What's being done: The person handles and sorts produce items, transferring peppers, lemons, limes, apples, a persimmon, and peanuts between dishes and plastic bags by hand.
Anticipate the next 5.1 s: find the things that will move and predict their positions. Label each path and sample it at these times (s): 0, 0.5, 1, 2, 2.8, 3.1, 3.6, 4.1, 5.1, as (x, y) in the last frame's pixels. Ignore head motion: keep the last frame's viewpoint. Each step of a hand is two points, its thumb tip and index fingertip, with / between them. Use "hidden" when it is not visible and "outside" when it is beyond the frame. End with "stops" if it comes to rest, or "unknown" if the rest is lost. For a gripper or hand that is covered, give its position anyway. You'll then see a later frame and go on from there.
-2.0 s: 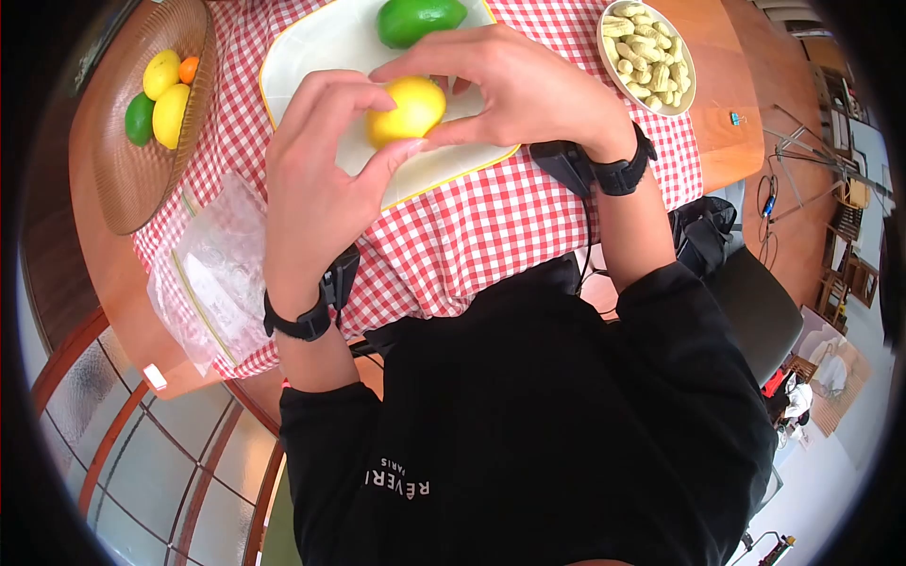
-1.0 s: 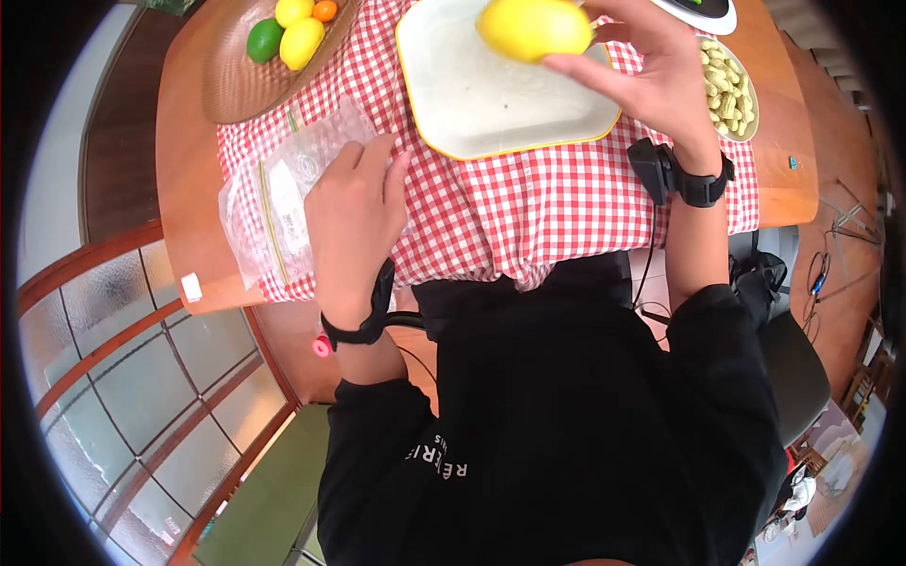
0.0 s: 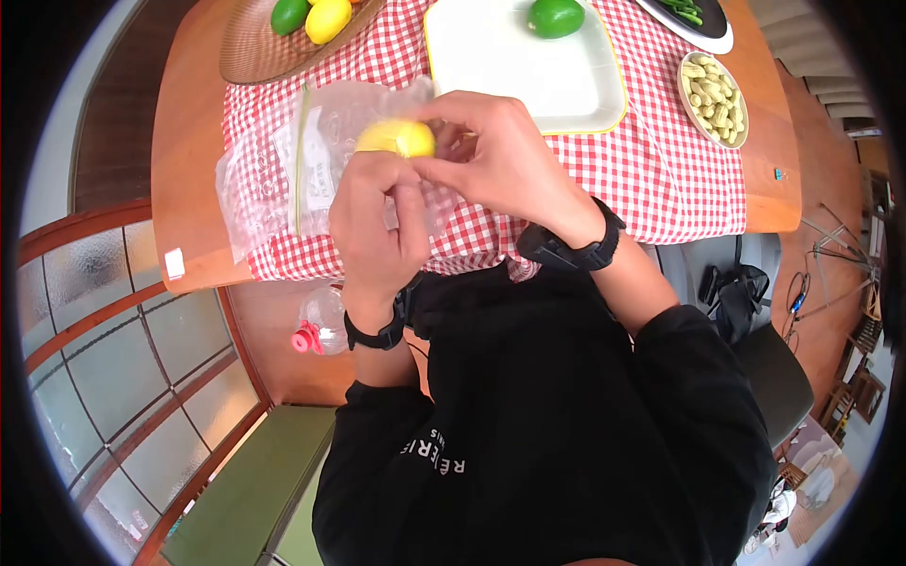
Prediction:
yellow lemon: (395, 141) (354, 132) stops
green lime: (555, 17) (555, 17) (555, 17) (558, 18) (541, 51) (547, 59) (533, 67) (540, 55) (533, 63)
clear zip bag: (368, 158) (372, 156) (353, 149) stops
left hand: (401, 172)/(401, 168) (369, 136)/(359, 130) (375, 178)/(355, 136) (415, 165)/(398, 109) (532, 28)/(529, 3) (536, 71)/(537, 41) (523, 55)/(521, 42) (530, 75)/(540, 24) (535, 60)/(533, 36)
right hand: (420, 161)/(411, 125) (481, 114)/(443, 100) (590, 24)/(582, 7) (602, 43)/(588, 5) (565, 73)/(560, 31) (563, 82)/(556, 40) (558, 81)/(540, 34) (563, 61)/(555, 27) (562, 66)/(552, 38)

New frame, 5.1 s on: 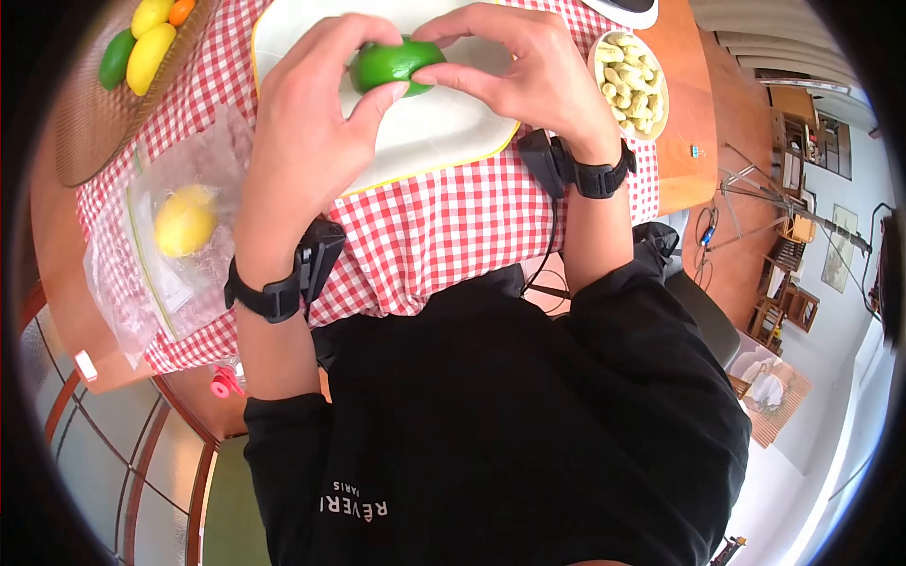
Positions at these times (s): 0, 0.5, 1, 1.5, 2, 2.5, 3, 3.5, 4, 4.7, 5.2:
green lime: (398, 67) (400, 54) (407, 58) (407, 70) (410, 63) (406, 64) (397, 73) (395, 64) (404, 54) (432, 21) (458, 8)
left hand: (395, 77)/(392, 41) (386, 86)/(387, 13) (394, 89)/(392, 26) (404, 93)/(411, 38) (394, 75)/(385, 28) (393, 74)/(380, 29) (397, 99)/(405, 36) (401, 84)/(388, 35) (392, 70)/(388, 26) (330, 44)/(340, 0) (331, 108)/(333, 63)
right hand: (434, 81)/(421, 39) (431, 80)/(413, 22) (437, 69)/(424, 24) (441, 80)/(425, 31) (434, 82)/(423, 38) (431, 88)/(414, 32) (431, 72)/(421, 25) (432, 90)/(417, 36) (431, 84)/(414, 16) (453, 63)/outside (456, 46)/outside

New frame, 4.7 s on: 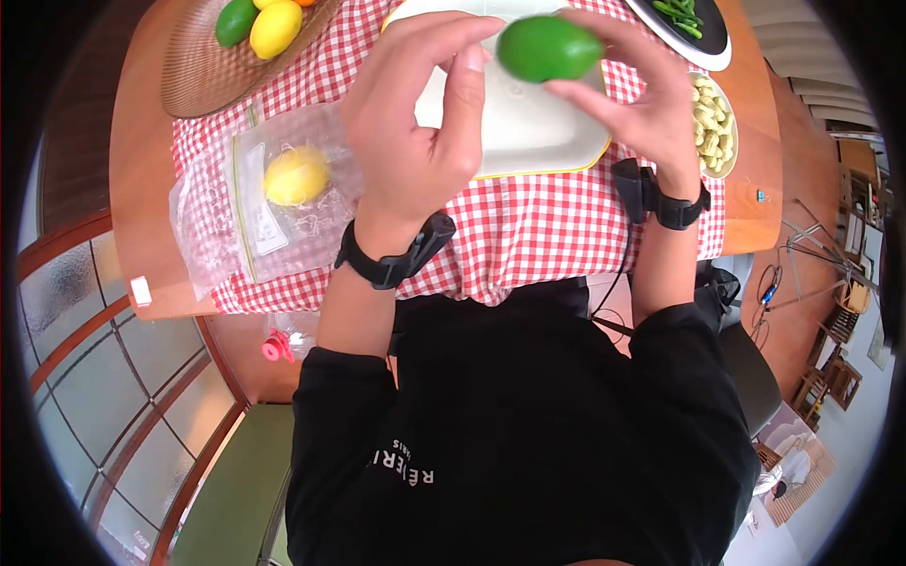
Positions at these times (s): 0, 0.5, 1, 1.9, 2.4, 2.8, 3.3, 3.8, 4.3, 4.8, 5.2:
green lime: (549, 48) (552, 34) (582, 37) (300, 226) (299, 175) stops
clear zip bag: (302, 192) (302, 192) (296, 192) (280, 207) (266, 189) (285, 187) (307, 189) (305, 161) stops
yellow lemon: (276, 28) (276, 28) (276, 28) (276, 28) (276, 28) (276, 28) (276, 28) (276, 28) (276, 28) (277, 24) outside
left hand: (473, 51)/(484, 19) (479, 97)/(490, 65) (354, 233)/(328, 250) (366, 268)/(354, 268) (327, 258)/(317, 259) (306, 257)/(298, 251) (313, 270)/(312, 266) (349, 234)/(337, 199) (264, 224)/(252, 196) (282, 35)/outside (384, 23)/outside
right hand: (558, 85)/(570, 15) (563, 71)/(584, 3) (588, 82)/(619, 13) (335, 242)/(314, 213) (347, 235)/(291, 207) (350, 216)/(292, 187) (456, 164)/(407, 134) (507, 126)/(471, 65) (590, 11)/outside outside (661, 0)/outside

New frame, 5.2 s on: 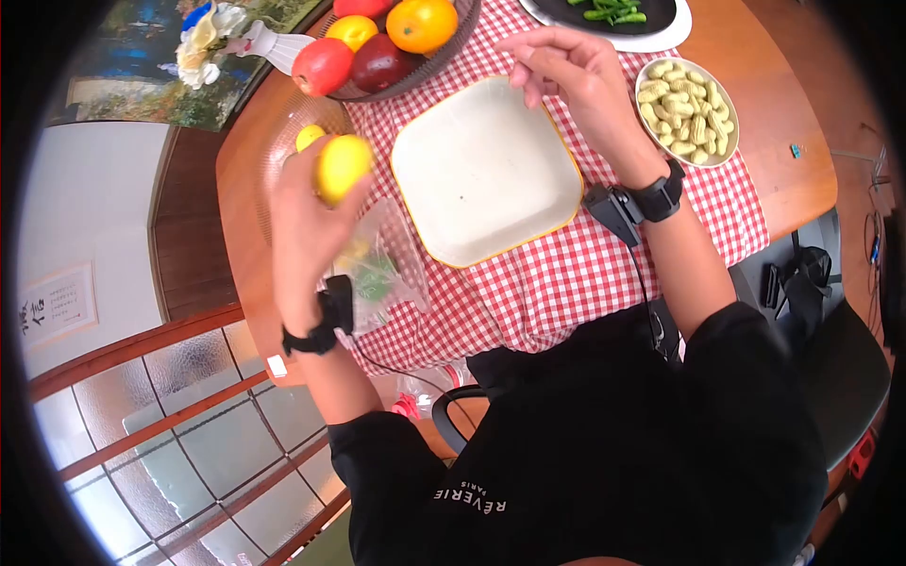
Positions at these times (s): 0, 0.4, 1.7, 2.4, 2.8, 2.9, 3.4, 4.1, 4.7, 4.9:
yellow lemon: (341, 168) (471, 188) (461, 182) stops
yellow lemon: (310, 139) (310, 139) (314, 123) (486, 138) stops
green lime: (297, 171) (297, 171) (311, 171) (436, 144) stops
small orange fruit: (335, 144) (335, 144) (335, 144) (335, 157) (335, 163) (324, 166) (484, 228) (493, 204) (492, 191) (512, 197)
left hand: (369, 183)/(340, 144) (460, 200)/(449, 150) (336, 147)/(301, 121) (392, 138)/(388, 96) (331, 171)/(340, 152) (320, 175)/(324, 155) (489, 243)/(481, 217) (482, 225)/(480, 199) (485, 233)/(483, 211) (484, 228)/(479, 206)
right hand: (522, 50)/(494, 46) (522, 50)/(494, 47) (510, 65)/(484, 64) (489, 93)/(470, 92) (485, 117)/(468, 124) (484, 159)/(471, 168) (491, 204)/(484, 200) (501, 210)/(481, 203) (491, 202)/(498, 194) (497, 187)/(507, 182)

